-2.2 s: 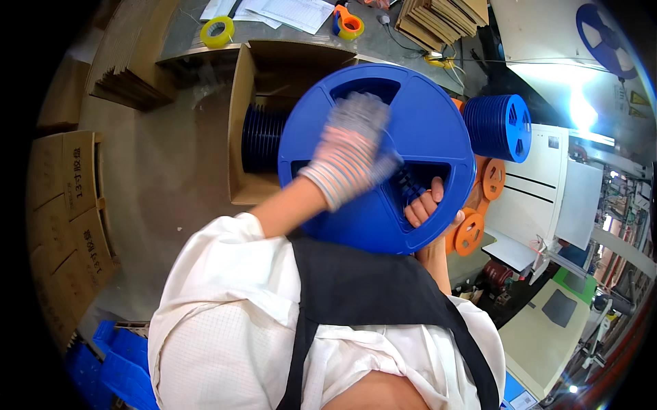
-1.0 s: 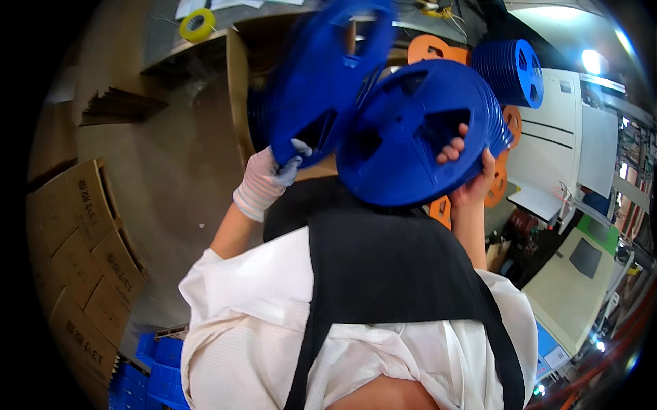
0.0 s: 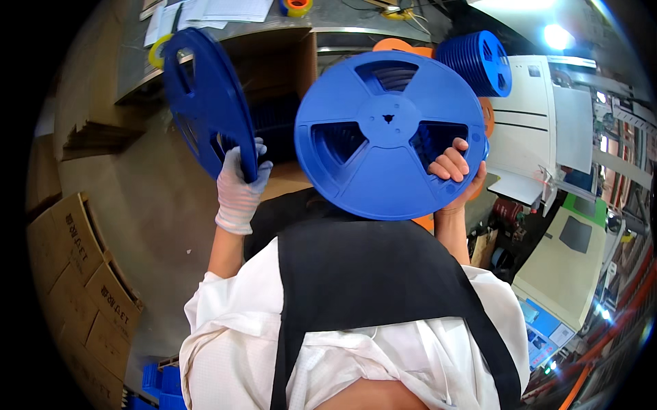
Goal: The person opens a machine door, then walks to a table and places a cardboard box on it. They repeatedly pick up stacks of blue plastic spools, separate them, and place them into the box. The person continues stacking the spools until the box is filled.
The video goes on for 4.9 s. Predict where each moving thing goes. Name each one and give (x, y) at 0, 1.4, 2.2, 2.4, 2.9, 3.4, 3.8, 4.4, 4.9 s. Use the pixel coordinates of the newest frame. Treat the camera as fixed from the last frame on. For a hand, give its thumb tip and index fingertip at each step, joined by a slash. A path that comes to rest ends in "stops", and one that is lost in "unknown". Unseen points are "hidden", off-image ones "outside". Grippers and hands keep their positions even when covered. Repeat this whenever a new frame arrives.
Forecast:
large stack of blue spools: (390, 131) (395, 141) (428, 156) (428, 152) (412, 156) (413, 156) (415, 156) (415, 153) (415, 151)
small bunch of blue spools: (210, 105) (249, 113) (342, 128) (348, 131) (309, 130) (278, 108) (265, 98) (285, 83) (291, 83)
left hand: (264, 165)/(256, 153) (186, 192)/(190, 174) (313, 195)/(324, 181) (335, 196)/(348, 174) (256, 166)/(272, 152) (204, 148)/(219, 134) (280, 90)/(279, 91) (290, 87)/(289, 84) (296, 87)/(294, 83)
right hand: (484, 163)/(465, 145) (462, 162)/(442, 142) (499, 187)/(479, 168) (494, 169)/(472, 150) (460, 159)/(439, 146) (459, 166)/(443, 153) (457, 169)/(441, 158) unknown

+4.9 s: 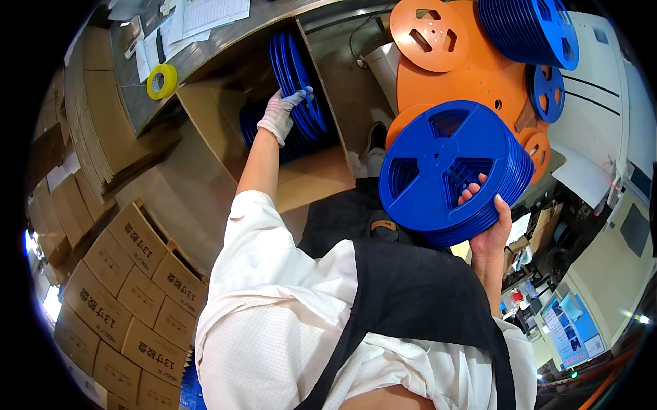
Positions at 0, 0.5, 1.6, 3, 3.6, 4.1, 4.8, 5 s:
large stack of blue spools: (452, 170) (450, 168) (450, 167) (403, 180) (437, 197) (410, 196) (418, 220) (424, 210)
small bunch of blue spools: hidden hidden hidden hidden (276, 154) (229, 172) (336, 179) (332, 173)
left hand: (304, 92)/(302, 85) (303, 91)/(301, 84) (296, 92)/(291, 83) (312, 203)/(326, 196) (251, 234)/(250, 221) (246, 230)/(234, 214) (323, 232)/(330, 224) (294, 234)/(297, 213)
right hand: (497, 196)/(482, 175) (497, 193)/(480, 174) (493, 192)/(477, 173) (537, 233)/(501, 224) (494, 200)/(467, 187) (502, 232)/(479, 216) (527, 221)/(489, 207) (501, 197)/(462, 173)

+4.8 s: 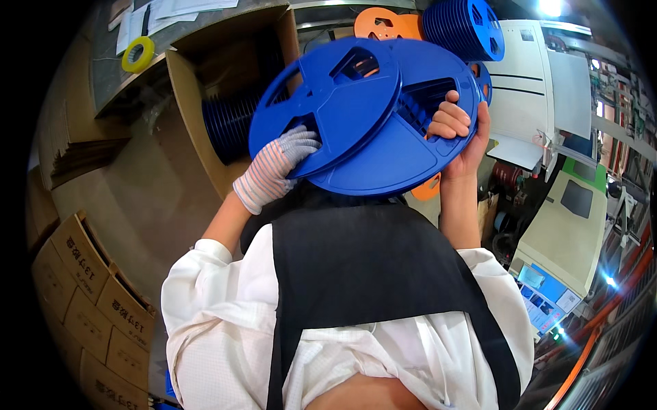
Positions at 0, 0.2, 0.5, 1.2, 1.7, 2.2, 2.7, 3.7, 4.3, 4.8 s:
large stack of blue spools: (402, 121) (404, 118) (403, 122) (397, 111) (385, 106) (394, 116) (401, 119) (402, 119) (408, 125) (409, 124)
small bunch of blue spools: (324, 106) (329, 88) (274, 93) (233, 96) (274, 79) (326, 105) (239, 97) (218, 106) (254, 69) (253, 73)
left hand: (305, 165)/(317, 148) (285, 151)/(287, 135) (208, 145)/(214, 130) (209, 149)/(208, 130) (282, 155)/(288, 134) (293, 167)/(296, 145) (174, 173)/(175, 152) (239, 102)/(233, 99) (257, 68)/(257, 67) (251, 71)/(250, 69)
right hand: (483, 101)/(456, 93) (460, 94)/(429, 85) (449, 111)/(433, 108) (458, 125)/(449, 116) (494, 112)/(472, 110) (457, 82)/(427, 82) (444, 108)/(425, 108) (437, 121)/(419, 121) (436, 131)/(420, 130) (435, 130)/(420, 131)

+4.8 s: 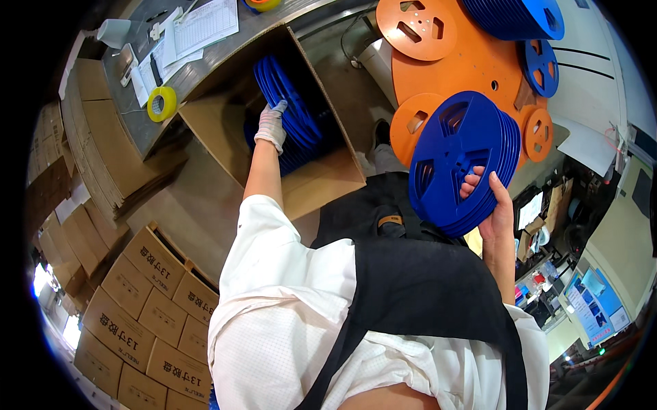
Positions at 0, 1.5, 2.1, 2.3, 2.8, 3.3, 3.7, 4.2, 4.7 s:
large stack of blue spools: (464, 162) (472, 166) (448, 166) (444, 177) (494, 184) (491, 176) (508, 162) (511, 163) (474, 186)
single blue spool: hidden hidden (447, 160) (440, 175) (339, 159) (378, 200) (399, 185) (399, 179) (306, 180)
left hand: (284, 99)/(284, 96) (299, 151)/(279, 141) (355, 201)/(376, 192) (350, 208)/(366, 199) (311, 256)/(309, 235) (367, 260)/(375, 257) (351, 259)/(363, 258) (347, 258)/(359, 257) (283, 224)/(289, 206)
right hand: (494, 173)/(477, 169) (533, 188)/(508, 167) (567, 210)/(540, 189) (567, 201)/(533, 177) (555, 192)/(527, 176) (544, 187)/(518, 167) (562, 210)/(533, 184) (569, 220)/(540, 189) (562, 212)/(525, 182)

